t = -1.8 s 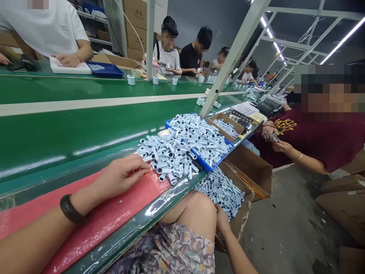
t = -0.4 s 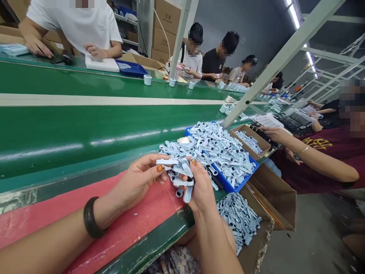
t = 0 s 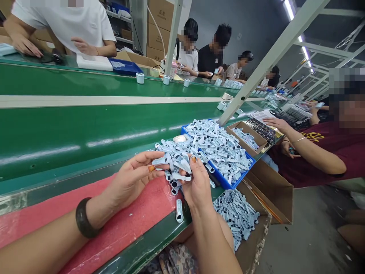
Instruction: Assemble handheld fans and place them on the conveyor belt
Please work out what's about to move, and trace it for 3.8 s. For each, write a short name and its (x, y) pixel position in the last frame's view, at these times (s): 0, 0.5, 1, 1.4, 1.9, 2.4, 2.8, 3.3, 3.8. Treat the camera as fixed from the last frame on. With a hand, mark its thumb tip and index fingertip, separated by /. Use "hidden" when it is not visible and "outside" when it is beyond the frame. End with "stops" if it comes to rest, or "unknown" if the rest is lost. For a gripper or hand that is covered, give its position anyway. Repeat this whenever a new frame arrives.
left hand: (160, 165)/(163, 155) (164, 168)/(165, 156) (160, 161)/(164, 158) (161, 165)/(162, 160) (171, 179)/(170, 156) (161, 172)/(164, 165) (160, 173)/(162, 176) (161, 178)/(160, 178) (161, 165)/(164, 169)
right hand: (192, 156)/(187, 156) (194, 156)/(189, 156) (193, 157)/(189, 158) (194, 157)/(188, 157) (178, 163)/(174, 161) (190, 156)/(187, 145) (200, 157)/(198, 151) (170, 173)/(161, 163) (170, 172)/(168, 168)

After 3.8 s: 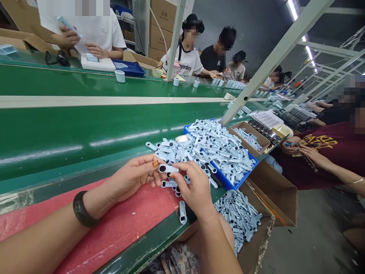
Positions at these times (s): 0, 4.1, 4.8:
light blue plastic fan cover: (168, 169) (184, 200) outside
left hand: (164, 164)/(166, 168) (179, 213)/(168, 215) outside
right hand: (173, 171)/(171, 167) (193, 202)/(185, 185) outside

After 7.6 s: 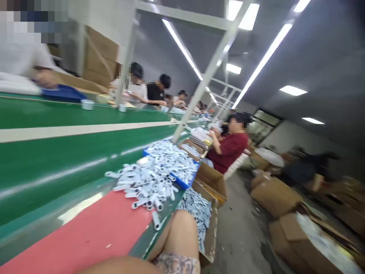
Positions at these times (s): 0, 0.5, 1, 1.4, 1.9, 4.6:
light blue plastic fan cover: hidden hidden (112, 227) (121, 237) (122, 236) hidden

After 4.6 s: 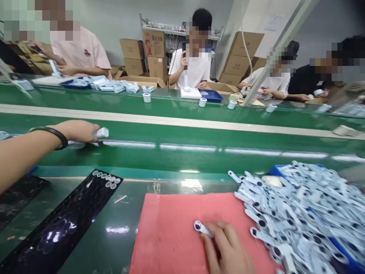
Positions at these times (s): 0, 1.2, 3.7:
light blue handheld fan body: (101, 134) (180, 211) (208, 146)
left hand: (113, 131)/(100, 132) (197, 229)/(198, 230) (27, 128)/(20, 129)

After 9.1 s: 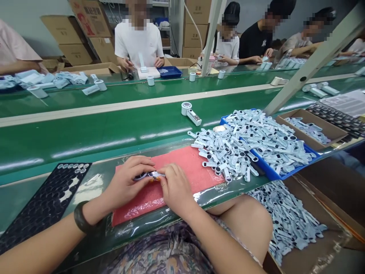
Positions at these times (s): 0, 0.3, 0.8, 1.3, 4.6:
light blue handheld fan body: (145, 176) (153, 184) (155, 187) (156, 189) (158, 115)
light blue plastic fan cover: (155, 174) (156, 188) (156, 189) (158, 189) hidden
left hand: (152, 175)/(157, 171) (149, 188)/(151, 184) (149, 188)/(156, 184) (149, 191)/(157, 185) unknown
right hand: (160, 176)/(157, 174) (161, 188)/(158, 176) (161, 191)/(156, 179) (160, 192)/(156, 180) (215, 166)/(213, 159)

